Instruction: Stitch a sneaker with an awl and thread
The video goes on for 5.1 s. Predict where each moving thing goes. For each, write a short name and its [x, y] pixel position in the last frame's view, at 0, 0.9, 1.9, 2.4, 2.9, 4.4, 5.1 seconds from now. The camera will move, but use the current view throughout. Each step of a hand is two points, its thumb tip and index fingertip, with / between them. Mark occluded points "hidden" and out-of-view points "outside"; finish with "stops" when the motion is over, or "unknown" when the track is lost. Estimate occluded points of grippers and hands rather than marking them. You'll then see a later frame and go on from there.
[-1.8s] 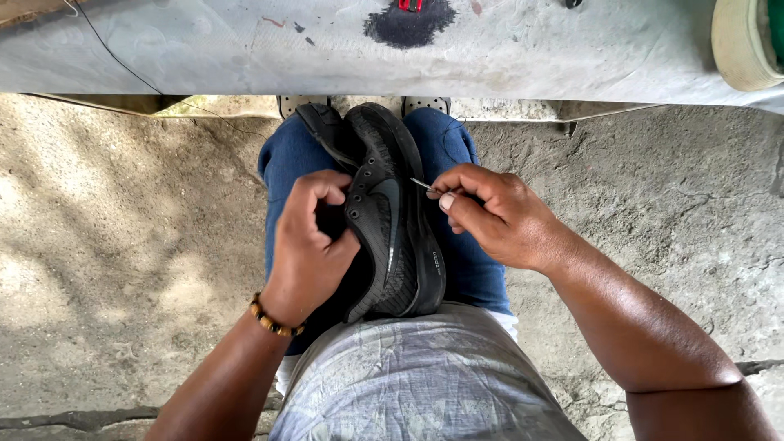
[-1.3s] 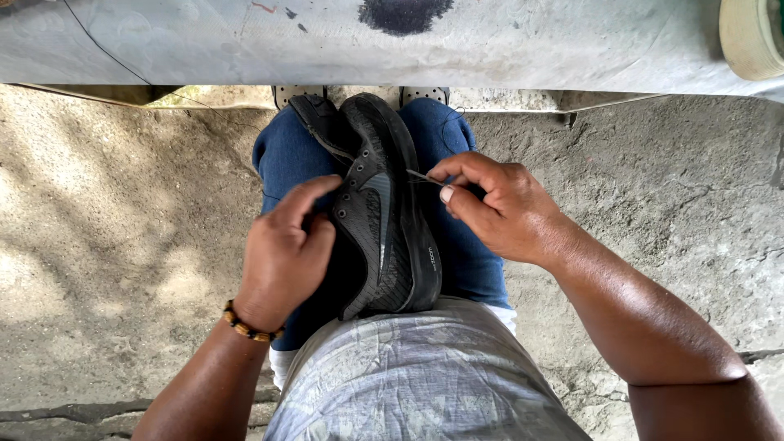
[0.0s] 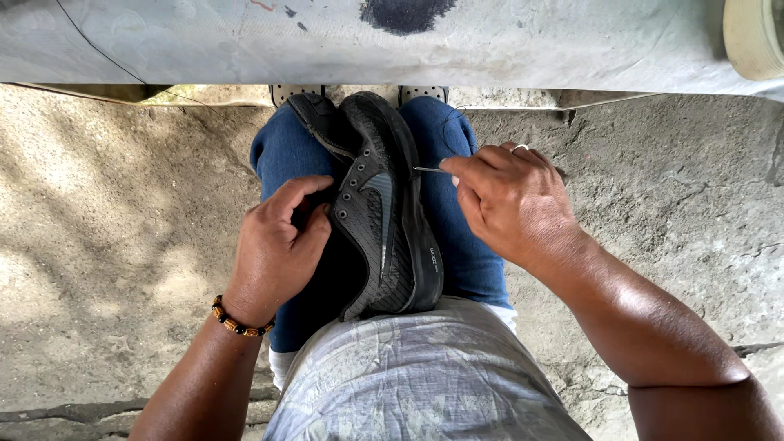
wooden-handled awl: [472, 174] [465, 189] [469, 169] [471, 174] [467, 183] [546, 177] [472, 184]
black stitching thread: [453, 135] [449, 136] [450, 136] [448, 137] [450, 136] [453, 176] [428, 175]
left hand: [322, 207]/[330, 180] [326, 209]/[333, 179] [325, 208]/[333, 180] [316, 203]/[325, 174] [354, 194]/[363, 157] [456, 265]/[474, 222] [324, 188]/[342, 171]
right hand: [461, 174]/[447, 170] [447, 188]/[436, 179] [458, 173]/[447, 172] [460, 176]/[448, 177] [452, 181]/[439, 175] [515, 179]/[506, 175] [445, 179]/[437, 162]

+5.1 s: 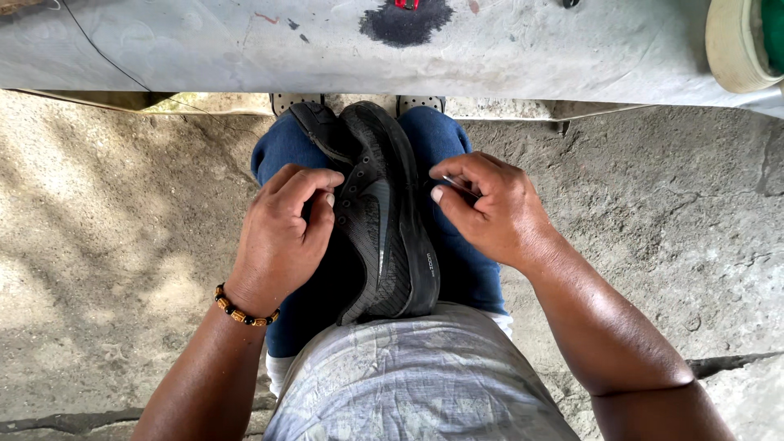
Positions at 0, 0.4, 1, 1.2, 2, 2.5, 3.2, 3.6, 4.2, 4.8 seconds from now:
wooden-handled awl: [468, 192] [462, 188] [458, 190] [455, 190] [460, 167] [527, 188] [523, 183] [598, 199] [467, 195] [531, 208]
black stitching thread: [425, 183] [422, 180] [416, 183] [412, 183] [424, 170] [460, 189] [500, 184] [532, 179] [430, 184] [455, 191]
left hand: [324, 195]/[341, 178] [321, 190]/[337, 174] [354, 193]/[369, 172] [365, 194]/[380, 174] [397, 188]/[413, 173] [435, 187]/[440, 181] [532, 147]/[559, 87] [448, 177]/[447, 186] [395, 150]/[401, 148] [421, 188]/[427, 174]
right hand: [442, 187]/[434, 170] [438, 185]/[427, 158] [431, 186]/[438, 178] [428, 187]/[431, 180] [442, 166]/[432, 149] [499, 190]/[493, 189] [501, 184]/[494, 186] [701, 176]/[649, 198] [442, 196]/[448, 183] [523, 193]/[508, 187]

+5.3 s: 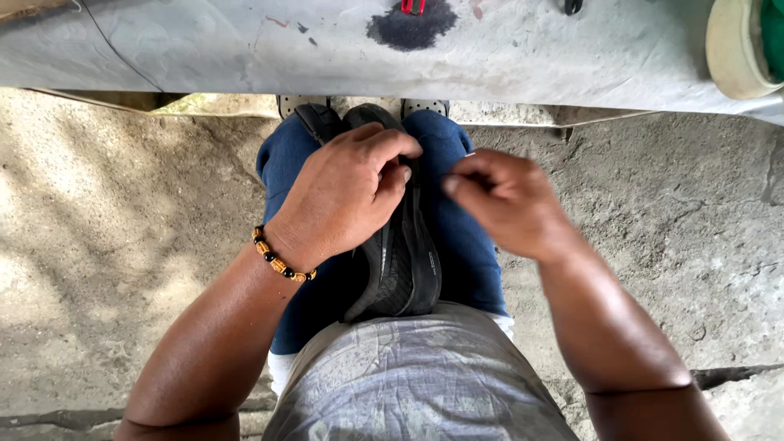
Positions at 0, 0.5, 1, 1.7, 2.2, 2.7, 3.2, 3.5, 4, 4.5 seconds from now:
wooden-handled awl: [484, 178] [589, 240] [511, 214] [457, 197] [501, 201] [504, 204] [456, 208] [461, 204] [526, 230] [488, 202]
black stitching thread: [435, 172] [524, 162] [468, 175] [423, 186] [449, 193] [452, 192] [427, 192] [426, 192] [475, 209] [443, 191]
left hand: [397, 168]/[413, 155] [452, 172]/[446, 180] [597, 182]/[635, 137] [328, 197]/[333, 173] [334, 187]/[336, 181] [338, 187]/[338, 184] [342, 184]/[339, 182] [340, 185]/[337, 183] [333, 184]/[333, 181] [327, 186]/[328, 183]
right hand: [449, 185]/[465, 198] [683, 260]/[671, 263] [509, 195]/[501, 142] [435, 197]/[430, 164] [482, 209]/[489, 224] [487, 206]/[474, 179] [434, 205]/[445, 198] [434, 202]/[441, 195] [515, 235]/[520, 243] [465, 196]/[466, 193]

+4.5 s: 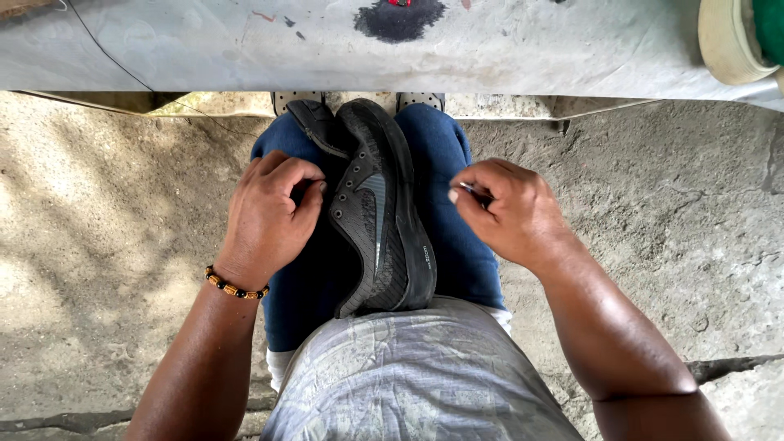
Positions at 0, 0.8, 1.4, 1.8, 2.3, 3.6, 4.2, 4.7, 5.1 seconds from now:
wooden-handled awl: [480, 195] [461, 183] [492, 169] [499, 144] [488, 161] [452, 199] [470, 199] [471, 227] [442, 195]
black stitching thread: [435, 184] [423, 179] [438, 173] [439, 168] [434, 177] [418, 183] [428, 183] [437, 184] [451, 140]
left hand: [318, 181]/[319, 178] [316, 178]/[317, 177] [317, 177]/[318, 176] [315, 180]/[316, 178] [318, 178]/[319, 177] [318, 177]/[318, 175] [315, 180]/[315, 178] [282, 213]/[277, 227] [284, 215]/[285, 231]
right hand: [457, 189]/[458, 186] [437, 176]/[439, 170] [470, 162]/[463, 155] [477, 149]/[470, 150] [473, 153]/[463, 145] [432, 195]/[432, 185] [452, 195]/[446, 170] [470, 193]/[483, 211] [410, 205]/[423, 174]

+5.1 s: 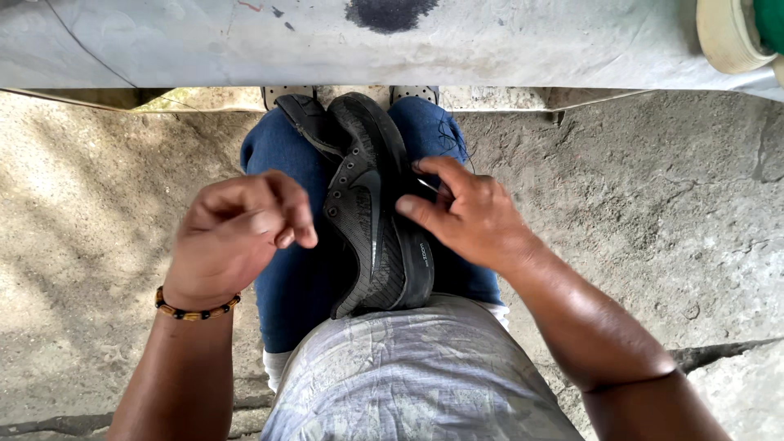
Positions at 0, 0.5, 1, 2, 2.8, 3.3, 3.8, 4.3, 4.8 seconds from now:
wooden-handled awl: [439, 192] [432, 181] [422, 182] [497, 152] [464, 215] [464, 214] [464, 210] [443, 189] [430, 184]
black stitching thread: [448, 137] [448, 130] [445, 129] [467, 134] stops
left hand: [277, 218]/[278, 234] [321, 203]/[324, 192] [316, 196]/[283, 224] [279, 190]/[255, 173] [391, 240]/[377, 221] [386, 222]/[379, 213] [380, 221]/[378, 214] [385, 218]/[381, 213] [385, 216]/[378, 219]
right hand: [407, 204]/[419, 171] [381, 210]/[422, 180] [375, 207]/[422, 194] [474, 141]/[470, 117] [461, 224]/[448, 211] [463, 218]/[438, 192] [466, 214]/[439, 191] [470, 208]/[432, 180] [454, 203]/[418, 179]

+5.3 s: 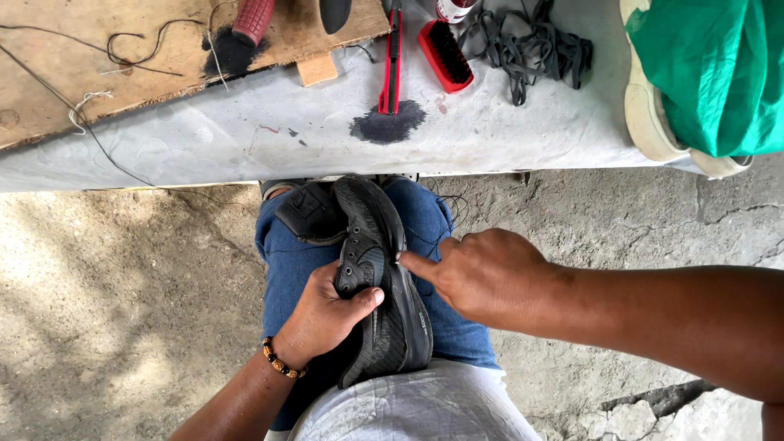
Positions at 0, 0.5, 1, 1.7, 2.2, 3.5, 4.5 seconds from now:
black sneaker: [380, 277] [393, 274] [400, 287] stops
wooden-handled awl: [416, 262] [436, 261] [448, 261] [446, 263] [439, 259] [445, 267] [463, 245]
black stitching thread: [446, 214] [446, 214] [446, 214] [472, 216] [466, 211] [457, 214] [465, 214]
left hand: [378, 290]/[370, 293] [383, 286]/[383, 279] [379, 284]/[383, 263] [363, 292]/[371, 287] [396, 279]/[393, 282] [280, 278]/[261, 296] [366, 293]/[365, 300]
right hand: [439, 280]/[409, 259] [454, 259]/[427, 244] [458, 258]/[441, 254] [433, 261]/[427, 259] [425, 260]/[435, 260] [445, 272]/[430, 267] [459, 249]/[444, 246]

